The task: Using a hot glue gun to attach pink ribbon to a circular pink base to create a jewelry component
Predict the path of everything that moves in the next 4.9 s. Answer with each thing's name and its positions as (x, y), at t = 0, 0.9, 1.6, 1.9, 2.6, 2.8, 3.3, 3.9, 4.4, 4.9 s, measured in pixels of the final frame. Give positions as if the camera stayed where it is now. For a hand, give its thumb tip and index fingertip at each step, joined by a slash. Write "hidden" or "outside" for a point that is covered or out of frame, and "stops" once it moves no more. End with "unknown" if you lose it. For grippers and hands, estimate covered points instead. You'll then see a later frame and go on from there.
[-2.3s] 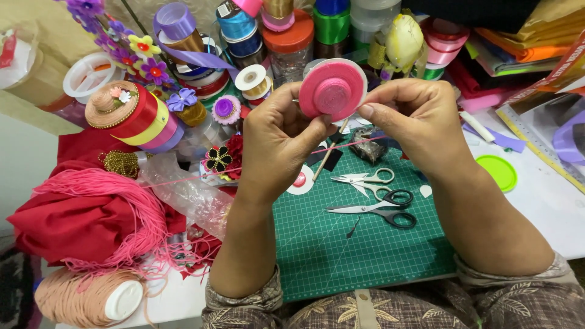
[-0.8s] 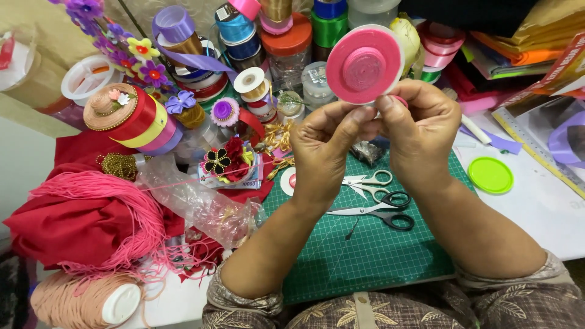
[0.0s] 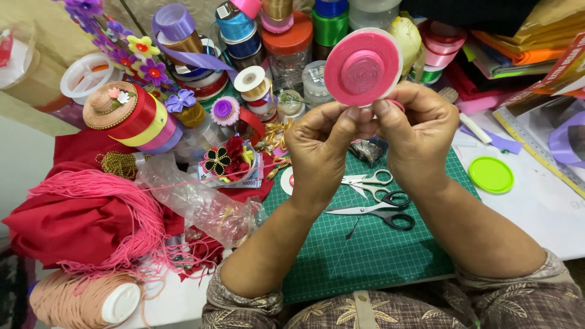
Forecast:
pink hat-shaped disc: (363, 68) (363, 70) (357, 72) (355, 72) (344, 84) (336, 91) (326, 101) (329, 108) stops
thin pink cord strand: (398, 104) (362, 140) (393, 107) (390, 108) (380, 114) (374, 116) (369, 116) (361, 142) (362, 136) (364, 133)
left hand: (355, 114)/(362, 106) (355, 112)/(320, 78) (366, 117)/(295, 68) (362, 114)/(287, 65) (351, 113)/(290, 54) (347, 116)/(291, 51) (348, 118)/(290, 46) (343, 127)/(290, 44) (342, 129)/(292, 44) (346, 132)/(301, 46)
right hand: (380, 99)/(377, 99) (382, 99)/(381, 106) (377, 101)/(373, 104) (373, 104)/(370, 103) (363, 109)/(361, 112) (357, 114)/(358, 116) (352, 115)/(360, 120) (365, 119)/(369, 118) (367, 111)/(370, 109) (367, 108)/(372, 106)

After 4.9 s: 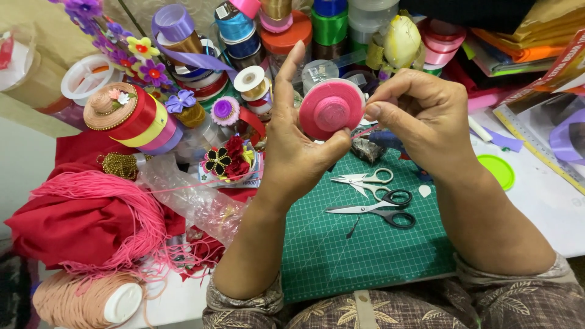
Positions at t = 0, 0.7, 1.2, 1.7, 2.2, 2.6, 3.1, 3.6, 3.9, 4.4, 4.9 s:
pink hat-shaped disc: (332, 110) (340, 105) (344, 86) (340, 81) (344, 82) (348, 83) (342, 77) (325, 74) (329, 80) (337, 89) (350, 77)
thin pink cord strand: (364, 132) (363, 134) (364, 129) (361, 131) (362, 129) (363, 128) (354, 136) (341, 140) (344, 148) (351, 146) (352, 144)
left hand: (345, 131)/(300, 45) (349, 130)/(306, 45) (365, 116)/(288, 56) (359, 113)/(282, 54) (358, 113)/(277, 57) (361, 116)/(278, 55) (352, 112)/(278, 61) (333, 112)/(255, 43) (329, 120)/(256, 41) (331, 127)/(267, 41) (346, 117)/(273, 43)
right hand: (366, 106)/(371, 104) (370, 101)/(368, 106) (374, 94)/(370, 98) (368, 100)/(365, 100) (365, 103)/(363, 103) (362, 106)/(363, 108) (360, 105)/(359, 106) (368, 100)/(369, 101) (368, 100)/(368, 102) (366, 99)/(368, 101) (375, 96)/(372, 97)

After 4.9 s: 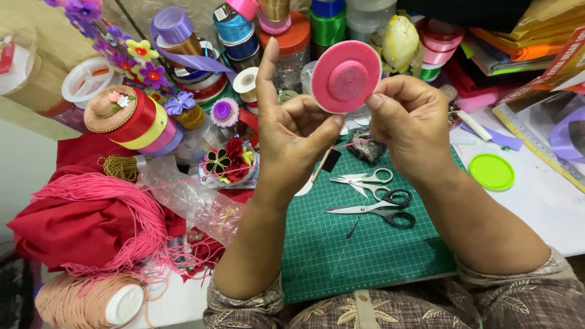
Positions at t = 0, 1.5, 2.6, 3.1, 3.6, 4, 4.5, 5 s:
pink hat-shaped disc: (346, 78) (353, 74) (352, 66) (347, 76) (329, 73) (338, 79) (352, 69) (352, 72)
thin pink cord strand: (349, 144) (353, 144) (346, 144) (352, 144) (347, 143) (351, 142) (359, 137) (352, 142)
left hand: (343, 117)/(270, 45) (355, 112)/(271, 49) (268, 83)/(279, 91) (359, 119)/(295, 49) (339, 106)/(264, 48) (349, 113)/(272, 48) (363, 126)/(278, 44) (353, 125)/(266, 44)
right hand: (372, 96)/(369, 97) (374, 98)/(369, 101) (373, 88)/(370, 92) (368, 98)/(370, 102) (356, 105)/(354, 99) (360, 101)/(358, 103) (375, 89)/(372, 95) (374, 93)/(372, 99)

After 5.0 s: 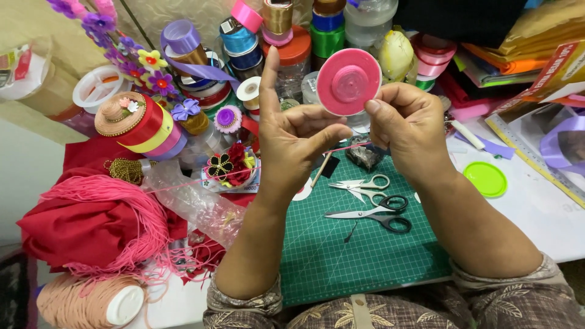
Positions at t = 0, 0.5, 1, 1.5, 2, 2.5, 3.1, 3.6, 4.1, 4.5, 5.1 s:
pink hat-shaped disc: (349, 82) (341, 90) (334, 102) (339, 93) (335, 102) (340, 97) (340, 95) (338, 98) stops
thin pink cord strand: (349, 147) (345, 151) (339, 155) (346, 151) (346, 151) (347, 148) (346, 143) (345, 149) stops
left hand: (350, 131)/(270, 56) (324, 123)/(254, 54) (302, 124)/(265, 49) (305, 100)/(269, 57) (285, 92)/(260, 53) (322, 125)/(287, 70) (230, 89)/(257, 104) (256, 95)/(243, 97) (240, 83)/(266, 106) (259, 100)/(268, 99) (268, 90)/(273, 80)
right hand: (370, 102)/(368, 108) (362, 107)/(362, 113) (352, 115)/(352, 118) (360, 108)/(363, 114) (360, 110)/(360, 115) (365, 106)/(366, 110) (364, 104)/(365, 109) (365, 105)/(365, 111) stops

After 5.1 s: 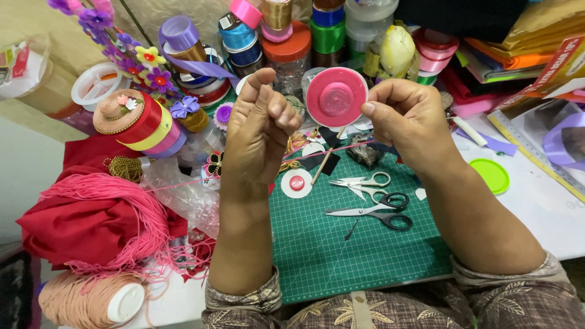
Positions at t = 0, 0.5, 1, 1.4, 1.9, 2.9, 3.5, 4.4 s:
pink hat-shaped disc: (336, 97) (335, 97) (335, 98) (335, 98) (336, 98) (341, 113) (338, 100) (301, 88)
thin pink cord strand: (346, 147) (345, 146) (345, 147) (345, 147) (346, 148) (352, 139) (338, 141) (309, 136)
left hand: (266, 86)/(272, 76) (255, 85)/(260, 78) (262, 93)/(268, 100) (223, 79)/(240, 96) (323, 110)/(278, 53) (351, 116)/(292, 56) (344, 111)/(297, 61) (306, 99)/(253, 50)
right hand: (366, 106)/(363, 108) (365, 107)/(362, 109) (365, 107)/(362, 109) (363, 107)/(362, 110) (364, 106)/(364, 108) (363, 98)/(362, 101) (358, 103)/(362, 104) (386, 81)/(393, 118)

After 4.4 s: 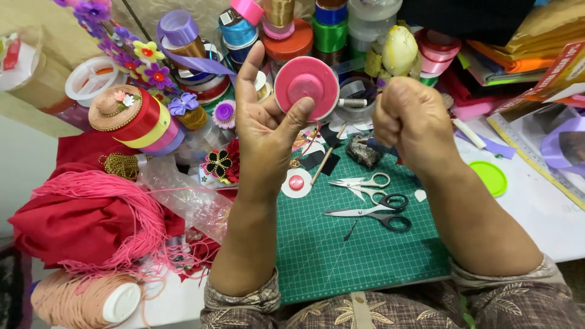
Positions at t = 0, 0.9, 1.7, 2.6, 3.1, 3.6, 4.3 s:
pink hat-shaped disc: (307, 89) (317, 90) (310, 142) (315, 150) stops
thin pink cord strand: (314, 137) (326, 145) (217, 184) (228, 184) stops
blue hot glue gun: (384, 147) (384, 147) (401, 178) (364, 180) stops
left hand: (313, 100)/(258, 49) (317, 100)/(303, 77) (313, 151)/(306, 138) (319, 160)/(311, 147) stops
right hand: (393, 84)/(399, 120) (483, 173)/(487, 172) (403, 200)/(411, 182) (378, 210)/(384, 195) stops

